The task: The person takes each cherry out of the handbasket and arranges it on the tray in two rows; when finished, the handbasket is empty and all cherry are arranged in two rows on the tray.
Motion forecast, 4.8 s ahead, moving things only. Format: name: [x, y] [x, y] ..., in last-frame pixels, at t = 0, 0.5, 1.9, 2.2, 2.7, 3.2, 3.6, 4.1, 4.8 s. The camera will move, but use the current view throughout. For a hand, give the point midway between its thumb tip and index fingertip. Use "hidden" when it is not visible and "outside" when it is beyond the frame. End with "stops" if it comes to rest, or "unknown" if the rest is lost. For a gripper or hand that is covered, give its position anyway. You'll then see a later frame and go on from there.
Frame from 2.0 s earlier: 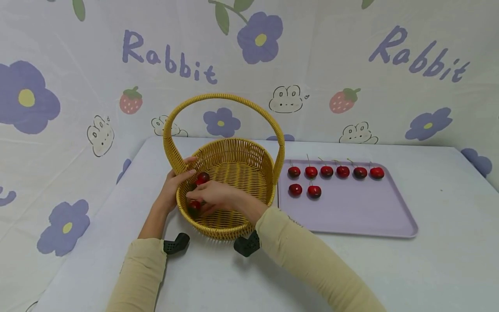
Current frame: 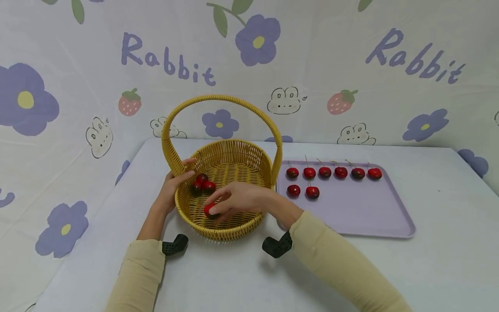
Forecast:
red cherry: [211, 210] [229, 196] [303, 194] [318, 194] [330, 195] stops
right hand: [217, 204] [232, 192] [300, 188] [314, 188] [325, 189] [325, 189] [324, 187] [324, 186] [328, 185]

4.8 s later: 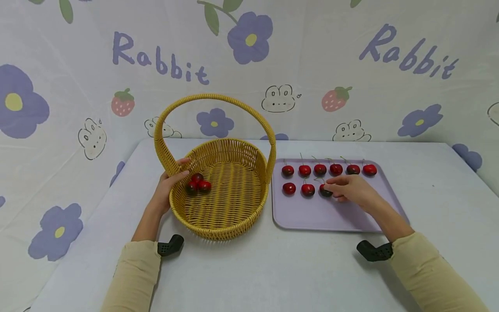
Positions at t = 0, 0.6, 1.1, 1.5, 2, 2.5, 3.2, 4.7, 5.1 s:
red cherry: [204, 186] [204, 186] [204, 186] [204, 186] [204, 186] [204, 186] [204, 186] [198, 213] [195, 218]
right hand: [323, 182] [328, 169] [301, 179] [275, 182] [246, 178] [231, 175] [217, 176] [205, 196] [204, 197]

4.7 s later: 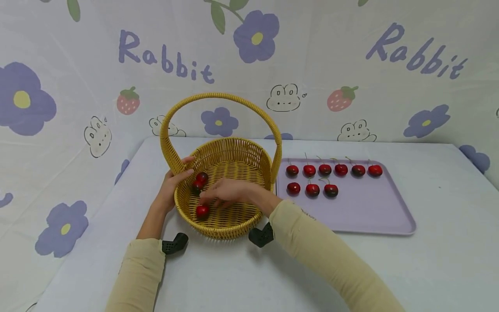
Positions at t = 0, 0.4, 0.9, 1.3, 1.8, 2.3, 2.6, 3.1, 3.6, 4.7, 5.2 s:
red cherry: [203, 211] [200, 217] [200, 217] [198, 216] [198, 216] [201, 216] [201, 218] [205, 216] [218, 197] [278, 194] [342, 162]
right hand: [210, 195] [209, 196] [212, 206] [208, 211] [207, 212] [208, 211] [209, 214] [212, 211] [226, 192] [279, 187] [336, 162]

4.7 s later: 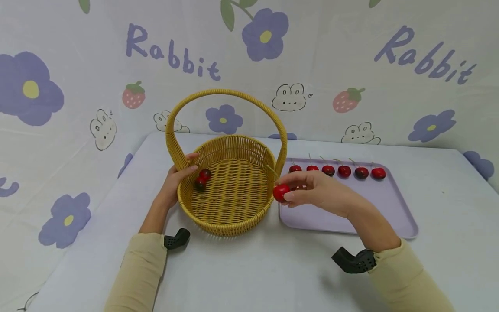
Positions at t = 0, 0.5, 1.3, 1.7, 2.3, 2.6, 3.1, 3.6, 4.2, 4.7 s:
red cherry: [281, 193] [347, 164] [362, 170] [356, 183] [352, 190] stops
right hand: [283, 187] [342, 163] [357, 169] [350, 179] [346, 186] stops

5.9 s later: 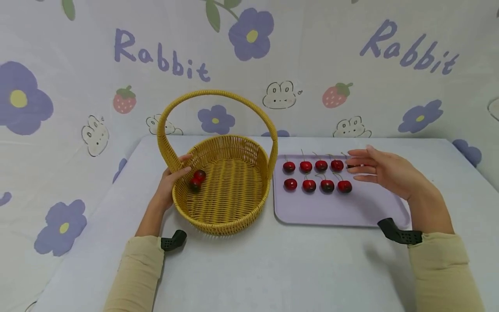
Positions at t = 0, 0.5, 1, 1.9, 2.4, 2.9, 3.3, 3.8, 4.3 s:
right hand: [349, 153] [335, 151] [310, 152] [244, 166] [223, 172] [210, 169] [209, 168] [203, 161] [196, 160]

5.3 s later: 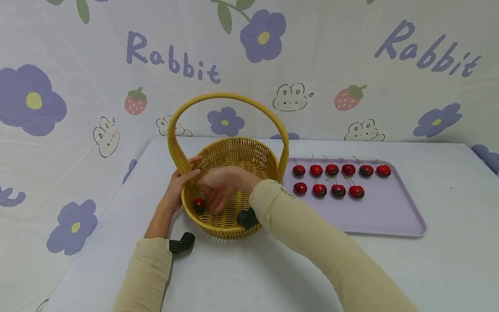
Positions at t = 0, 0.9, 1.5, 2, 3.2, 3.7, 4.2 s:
red cherry: [200, 205] [204, 214] [207, 217] [210, 209] [248, 200] [273, 203] [324, 183]
right hand: [210, 188] [209, 209] [214, 216] [218, 207] [252, 196] [275, 199] [320, 180]

